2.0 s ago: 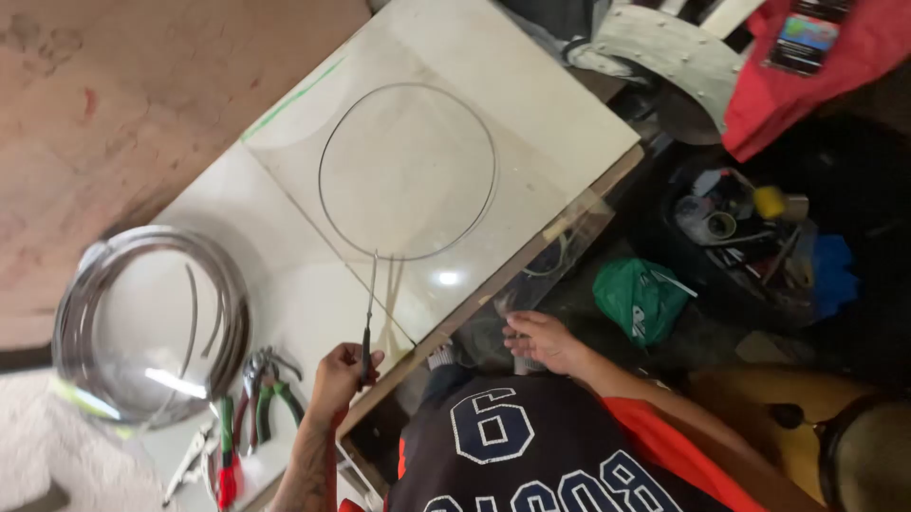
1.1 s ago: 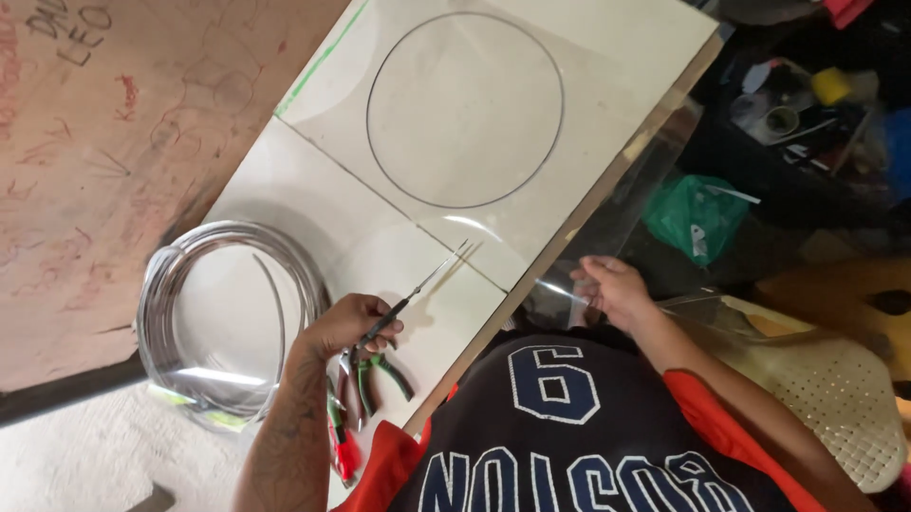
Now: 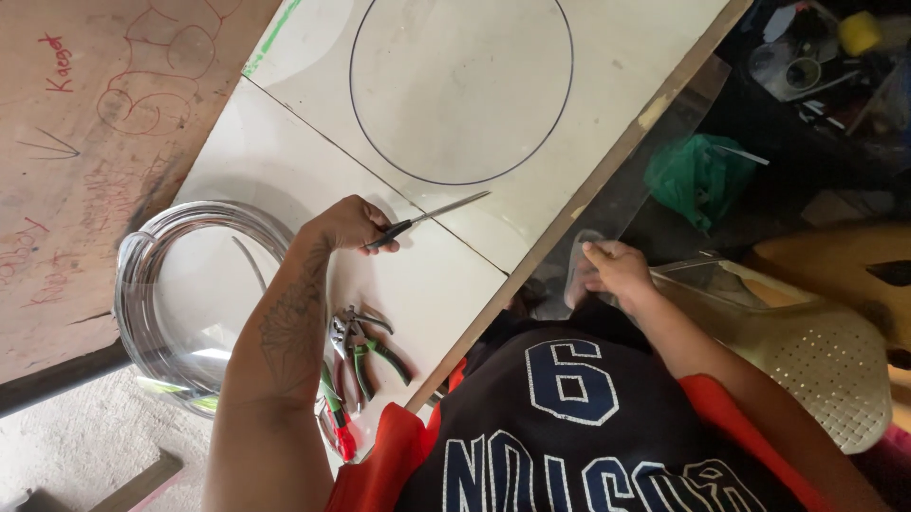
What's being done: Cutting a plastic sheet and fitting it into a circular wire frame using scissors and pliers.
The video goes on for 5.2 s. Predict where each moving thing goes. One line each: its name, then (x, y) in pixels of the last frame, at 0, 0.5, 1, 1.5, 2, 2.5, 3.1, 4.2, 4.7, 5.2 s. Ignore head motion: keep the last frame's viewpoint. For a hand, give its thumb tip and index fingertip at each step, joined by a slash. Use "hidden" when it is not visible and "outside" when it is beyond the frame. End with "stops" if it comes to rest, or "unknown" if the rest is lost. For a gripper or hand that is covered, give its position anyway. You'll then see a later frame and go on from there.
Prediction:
black-handled scissors: (417, 220) (418, 220) (418, 217) (422, 216) (432, 218) (443, 215) (456, 215) (474, 223) (487, 222) (506, 217)
left hand: (394, 253)/(389, 237) (394, 252)/(389, 236) (393, 247)/(389, 233) (401, 248)/(397, 233) (414, 249)/(408, 237) (428, 248)/(422, 236) (443, 248)/(435, 235) (465, 259)/(454, 249) (477, 259)/(466, 253) (506, 250)/(491, 248)
right hand: (586, 243)/(592, 248) (517, 271)/(500, 234) (517, 284)/(506, 238) (515, 281)/(503, 235) (517, 283)/(505, 238) (517, 284)/(505, 239) (520, 283)/(506, 240) (521, 266)/(517, 241) (547, 242)/(546, 207) (548, 245)/(547, 207)

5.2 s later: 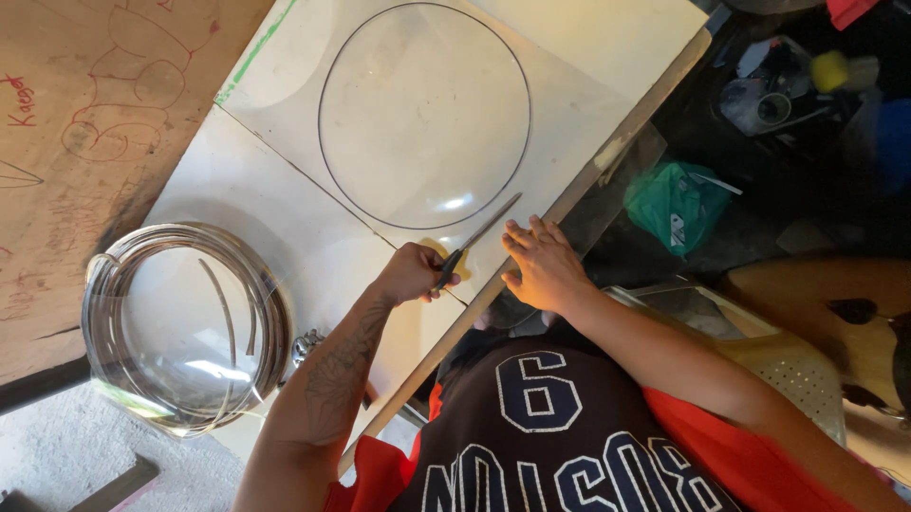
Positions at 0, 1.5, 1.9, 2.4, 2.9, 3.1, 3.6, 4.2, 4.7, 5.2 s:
black-handled scissors: (463, 250) (509, 231) (517, 228) (540, 204) (549, 184) (554, 173) (564, 147) (569, 115) (570, 95) (580, 53)
left hand: (461, 282)/(448, 279) (526, 265)/(510, 266) (531, 256)/(514, 258) (557, 232)/(547, 242) (568, 211)/(560, 222) (574, 195)/(565, 208) (586, 160)/(586, 177) (601, 122)/(600, 148) (601, 102)/(601, 125) (604, 84)/(594, 105)
right hand: (505, 277)/(507, 239) (555, 233)/(543, 199) (562, 237)/(544, 204) (575, 242)/(547, 204) (585, 241)/(565, 206) (588, 239)/(578, 210) (587, 247)/(592, 225) (590, 251)/(593, 225) (591, 243)/(594, 211) (587, 235)/(581, 215)

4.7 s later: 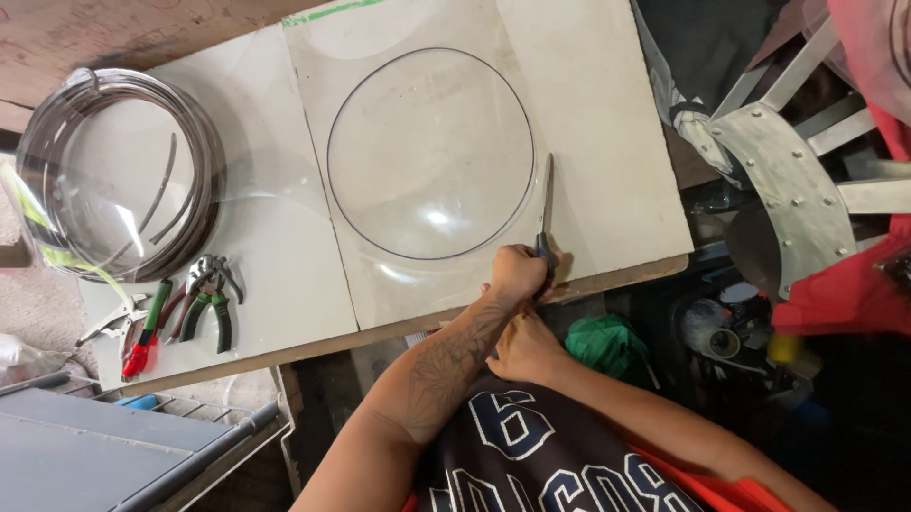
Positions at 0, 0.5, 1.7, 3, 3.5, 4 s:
black-handled scissors: (544, 232) (567, 208) (303, 295) (392, 236) stops
small clear plastic offcut: hidden hidden (591, 212) hidden (651, 41) (681, 51)
left hand: (561, 255)/(551, 272) (567, 245)/(554, 254) (324, 320)/(315, 329) (404, 273)/(391, 270) (410, 273)/(390, 275) (416, 267)/(391, 273)
right hand: (479, 356)/(500, 332) (491, 343)/(499, 324) (518, 269)/(533, 222) unknown

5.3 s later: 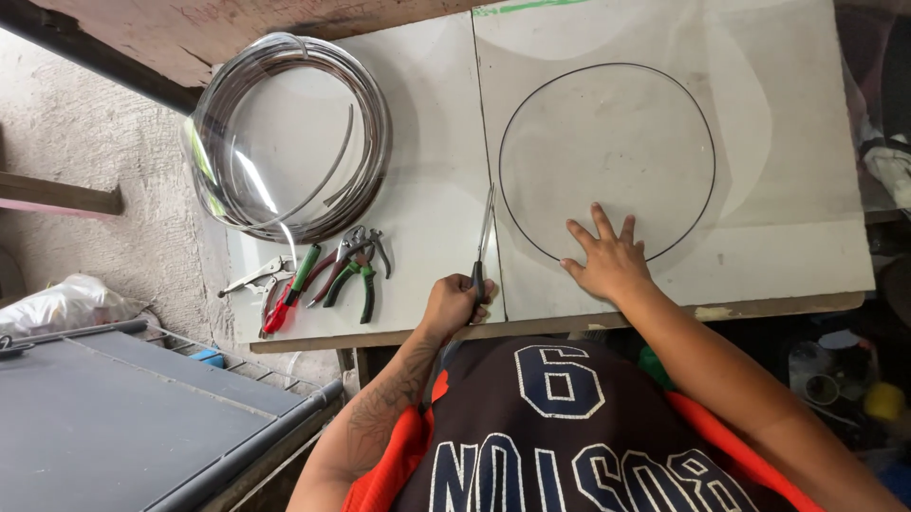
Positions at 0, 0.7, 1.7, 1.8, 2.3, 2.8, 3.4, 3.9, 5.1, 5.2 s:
black-handled scissors: (480, 257) (499, 266) (505, 277) (505, 274) (505, 270) (502, 262) (495, 243) (477, 223) (474, 174) (475, 166)
left hand: (497, 282)/(485, 294) (521, 285)/(514, 298) (529, 295)/(523, 308) (528, 292)/(522, 306) (528, 292)/(521, 304) (524, 281)/(518, 294) (515, 262)/(508, 274) (493, 246)/(483, 256) (482, 200)/(469, 204) (481, 193)/(467, 197)
right hand: (565, 262)/(572, 226) (562, 266)/(570, 234) (559, 266)/(548, 233) stops

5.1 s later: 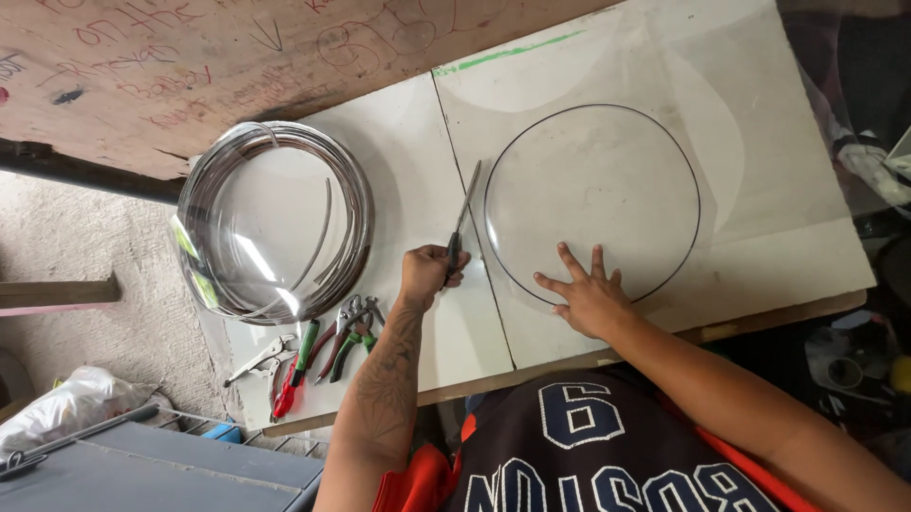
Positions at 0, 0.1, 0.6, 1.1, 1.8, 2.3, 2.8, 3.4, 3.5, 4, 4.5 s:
black-handled scissors: (458, 229) (457, 221) (452, 200) (460, 175) (455, 166) (459, 161) (463, 155) (481, 146) (480, 148) (523, 175) (641, 226)
left hand: (470, 253)/(458, 258) (467, 247)/(455, 251) (454, 230)/(443, 227) (456, 200)/(443, 200) (447, 192)/(434, 188) (446, 186)/(441, 183) (452, 179)/(445, 177) (474, 174)/(462, 168) (478, 175)/(465, 168) (517, 198)/(513, 204) (626, 255)/(592, 247)
right hand: (557, 307)/(538, 277) (557, 308)/(539, 278) (558, 309)/(539, 278) (558, 308)/(538, 275) (559, 306)/(536, 271) (561, 310)/(511, 242) (559, 309)/(509, 241) (561, 308)/(511, 241) (561, 309)/(512, 242) (562, 309)/(518, 244) (561, 294)/(562, 266)

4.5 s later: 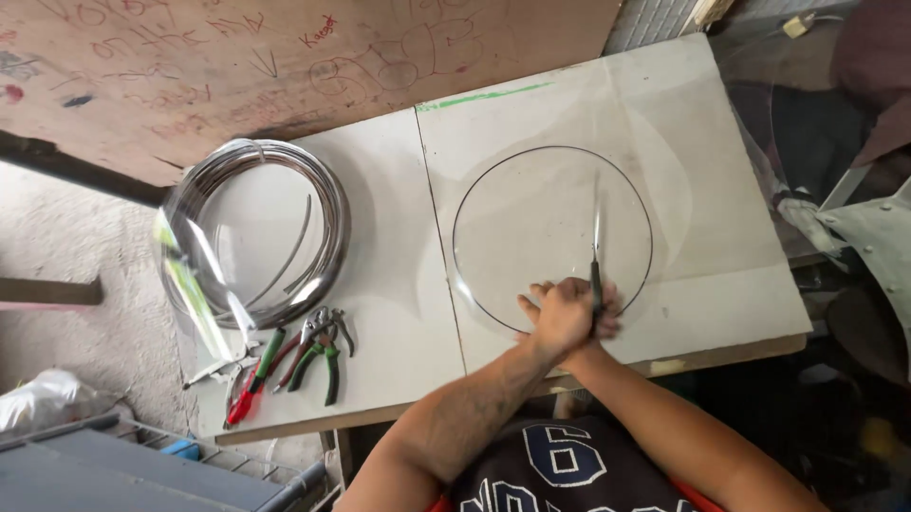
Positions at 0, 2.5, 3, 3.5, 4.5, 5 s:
black-handled scissors: (595, 259) hidden hidden (838, 19) (409, 274) (406, 276)
clear plastic sheet with dark circle: (552, 242) (544, 275) (617, 310) (581, 307) (560, 303) (560, 303)
large clear plastic offcut: (306, 220) hidden (451, 181) (466, 176) (371, 227) (371, 227)
right hand: (520, 320)/(524, 293) (575, 379)/(566, 374) (646, 407)/(646, 386) (663, 302)/(677, 279) (609, 268)/(617, 263) (563, 284)/(572, 264)

